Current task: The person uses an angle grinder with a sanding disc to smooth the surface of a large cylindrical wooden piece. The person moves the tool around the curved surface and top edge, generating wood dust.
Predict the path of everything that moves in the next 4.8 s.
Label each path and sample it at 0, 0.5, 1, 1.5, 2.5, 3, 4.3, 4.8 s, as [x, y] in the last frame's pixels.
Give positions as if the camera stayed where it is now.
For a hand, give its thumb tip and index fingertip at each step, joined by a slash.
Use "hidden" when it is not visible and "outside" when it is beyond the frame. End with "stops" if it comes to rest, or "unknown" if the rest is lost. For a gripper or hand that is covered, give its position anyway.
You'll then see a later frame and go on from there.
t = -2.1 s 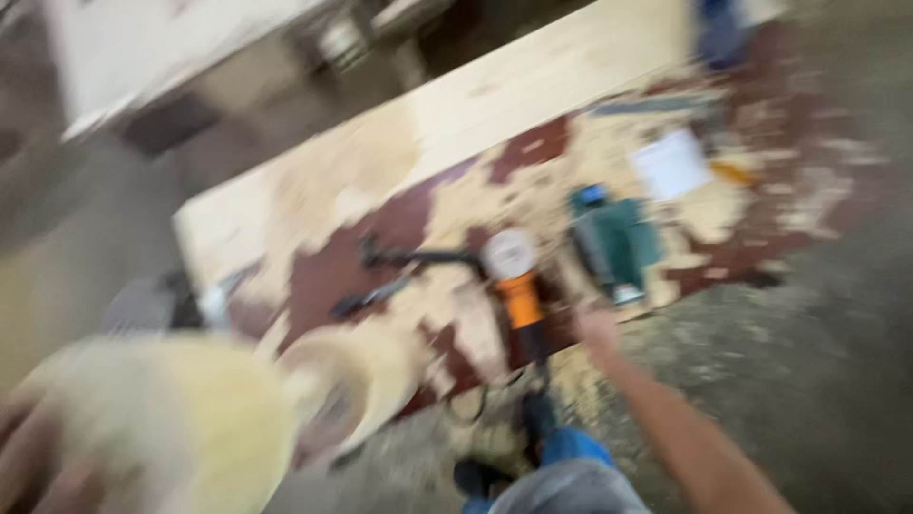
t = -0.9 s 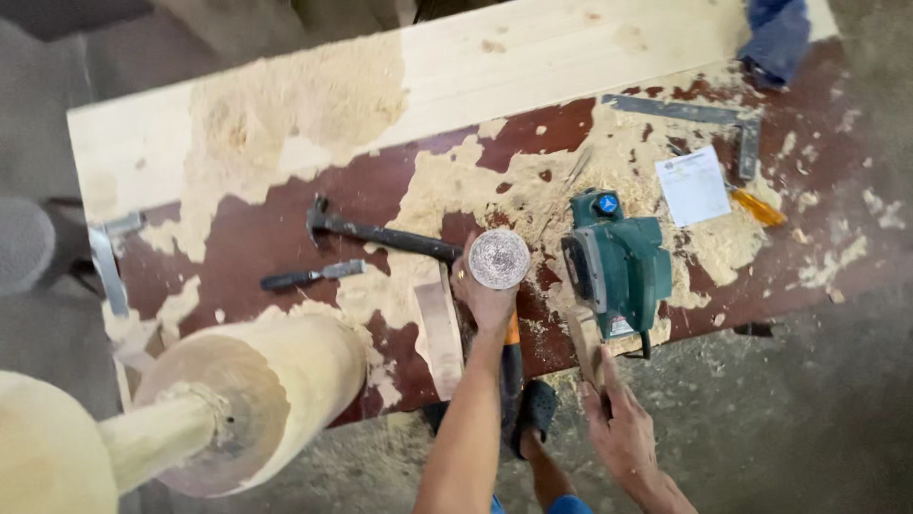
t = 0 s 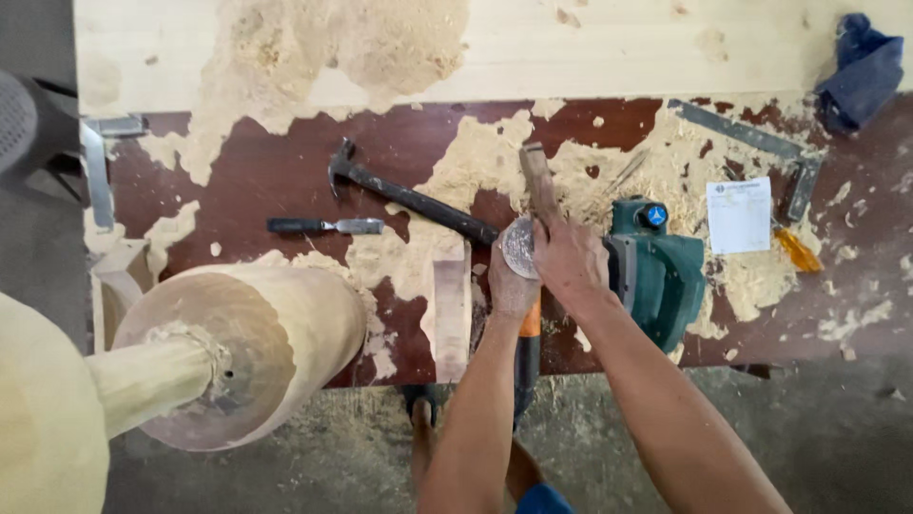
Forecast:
orange and black angle grinder: [529, 311] [535, 314] [537, 304] [544, 306] [544, 310] [547, 310] [554, 320] [557, 316]
wooden-handled wire brush: [542, 197] [555, 249] [576, 289] [563, 234] [575, 265] [605, 229] [564, 206] [571, 205]
left hand: [540, 247]/[516, 231] [554, 255]/[523, 230] [555, 250]/[523, 222] [561, 252]/[534, 223] [559, 254]/[532, 224] [563, 258]/[531, 226] [564, 253]/[542, 233] [573, 261]/[537, 231]
right hand: [538, 243]/[545, 193] [550, 269]/[563, 218] [565, 291]/[586, 246] [555, 257]/[562, 211] [569, 278]/[586, 233] [592, 271]/[613, 229] [560, 259]/[572, 228] [566, 255]/[583, 208]

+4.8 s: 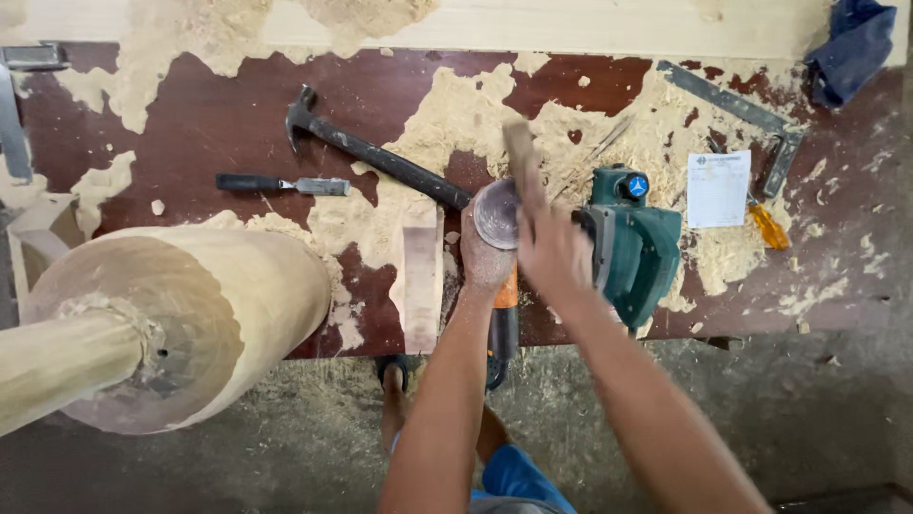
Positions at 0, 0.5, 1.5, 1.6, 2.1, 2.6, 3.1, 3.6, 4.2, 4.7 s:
orange and black angle grinder: [508, 283] [512, 287] [511, 287] [510, 282] [523, 286] [522, 274] [510, 208] [539, 389] outside outside
wooden-handled wire brush: [525, 170] [510, 244] [472, 210] [483, 212] [534, 243] [524, 162] [510, 124] stops
left hand: [526, 230]/[489, 198] [514, 212]/[498, 195] [488, 205]/[497, 193] [484, 207]/[495, 196] [520, 228]/[509, 209] [546, 222]/[498, 185] [535, 259]/[498, 245] [532, 482]/[507, 419] outside outside
right hand: [521, 226]/[539, 176] [514, 271]/[521, 220] [513, 273]/[497, 245] [525, 269]/[508, 228] [528, 267]/[526, 216] [532, 205]/[557, 228] [569, 226]/[585, 194] [558, 364]/[529, 352] outside/[310, 493] outside

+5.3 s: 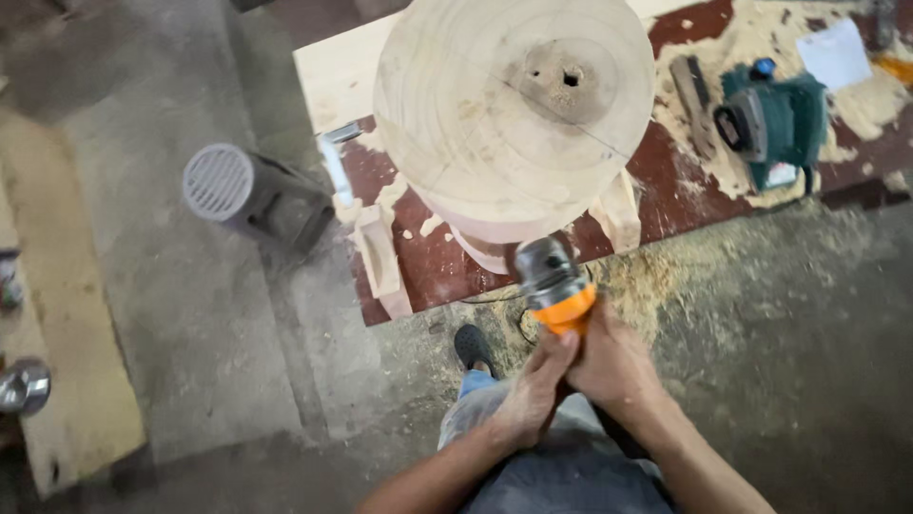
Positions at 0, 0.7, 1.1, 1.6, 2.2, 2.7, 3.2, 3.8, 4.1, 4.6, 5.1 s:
orange and black angle grinder: [565, 310] [545, 306] [566, 305] [587, 307] [551, 302] [607, 297] [559, 312] [644, 303] [588, 319] [609, 315] [536, 293]
left hand: [565, 338]/[578, 323] [539, 326]/[561, 324] [570, 333]/[585, 331] [584, 335]/[596, 328] [556, 325]/[570, 329] [614, 320]/[623, 317] [568, 336]/[580, 330] [643, 329]/[645, 333] [591, 344]/[599, 352] [607, 340]/[609, 353] [530, 316]/[545, 320]
right hand: [551, 337]/[589, 306] [548, 331]/[574, 299] [546, 320]/[590, 295] [558, 323]/[600, 303] [534, 319]/[580, 281] [582, 310]/[612, 266] [536, 329]/[574, 308] [609, 312]/[656, 294] [565, 335]/[613, 311] [578, 328]/[624, 309] [518, 308]/[567, 283]

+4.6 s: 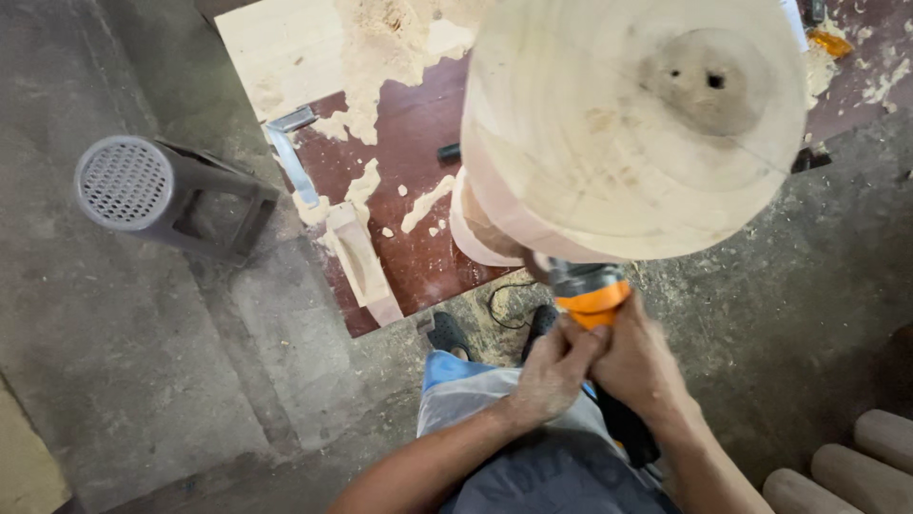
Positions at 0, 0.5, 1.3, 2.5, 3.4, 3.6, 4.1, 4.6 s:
orange and black angle grinder: [595, 307] [519, 293] [541, 311] [589, 304] [555, 306] [588, 303] [592, 292] [549, 298]
left hand: [596, 333]/[596, 344] [515, 317]/[528, 318] [534, 336]/[545, 335] [599, 324]/[595, 340] [559, 329]/[555, 346] [590, 323]/[596, 313] [599, 314]/[599, 324] [557, 313]/[562, 331]
right hand: [569, 326]/[608, 298] [506, 315]/[551, 278] [519, 327]/[571, 314] [569, 324]/[617, 282] [540, 330]/[580, 303] [567, 314]/[609, 290] [579, 312]/[614, 281] [546, 322]/[571, 289]

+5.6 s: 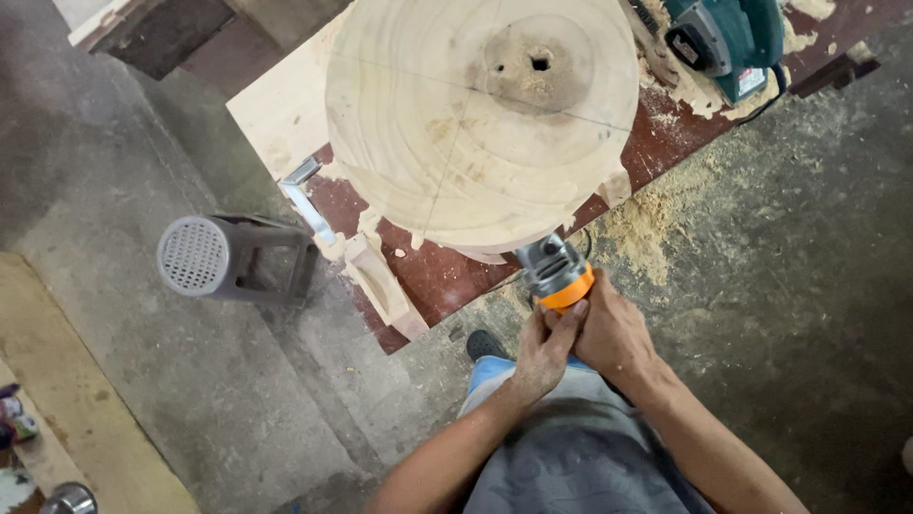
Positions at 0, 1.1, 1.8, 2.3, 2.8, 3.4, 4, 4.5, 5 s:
orange and black angle grinder: [565, 291] [574, 258] [544, 298] [597, 271] [524, 297] [576, 290] [567, 294] [545, 296] [571, 281]
left hand: [580, 307]/[584, 295] [585, 275]/[585, 278] [552, 320]/[558, 311] [603, 294]/[597, 288] [535, 317]/[541, 310] [583, 319]/[586, 306] [580, 317]/[581, 306] [561, 318]/[560, 309] [583, 302]/[587, 292]
right hand: [553, 310]/[590, 277] [557, 278]/[595, 251] [534, 324]/[565, 284] [569, 285]/[609, 262] [526, 326]/[549, 293] [556, 316]/[592, 285] [552, 317]/[585, 280] [539, 319]/[558, 291] [559, 304]/[590, 273]

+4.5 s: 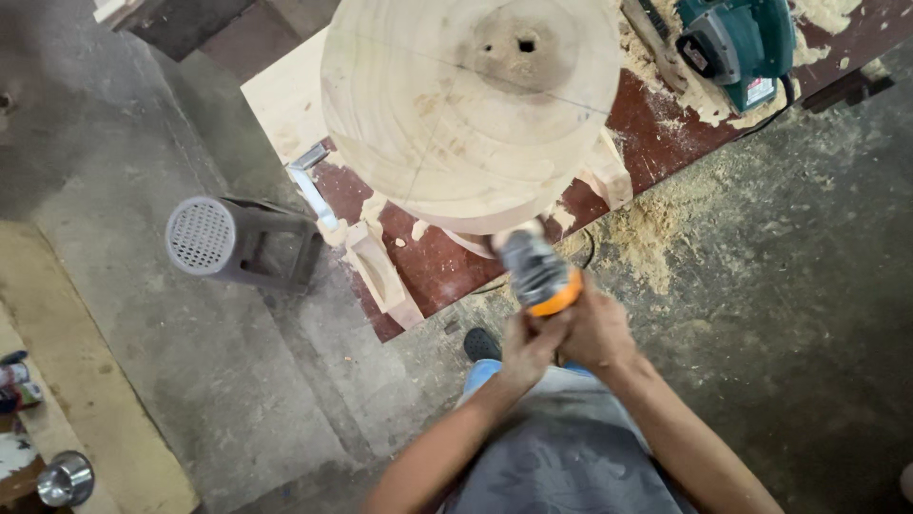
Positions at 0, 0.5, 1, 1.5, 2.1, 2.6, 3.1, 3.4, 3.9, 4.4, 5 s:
orange and black angle grinder: [551, 291] [577, 278] [536, 310] [574, 306] [557, 297] [600, 281] [548, 299] [554, 292] [614, 261] [562, 278] [552, 290]
left hand: [565, 315]/[565, 306] [588, 299]/[592, 290] [554, 329]/[552, 313] [590, 328]/[589, 306] [577, 322]/[574, 311] [615, 302]/[615, 287] [565, 325]/[567, 309] [572, 316]/[572, 308] [625, 286]/[622, 282] [580, 296]/[584, 303] [572, 310]/[581, 321]
right hand: [543, 314]/[564, 287] [564, 301]/[596, 271] [530, 332]/[554, 296] [557, 329]/[587, 286] [547, 322]/[574, 289] [578, 298]/[617, 263] [540, 328]/[569, 285] [549, 325]/[575, 279] [587, 281]/[624, 254] [562, 309]/[589, 263] [548, 319]/[575, 284]

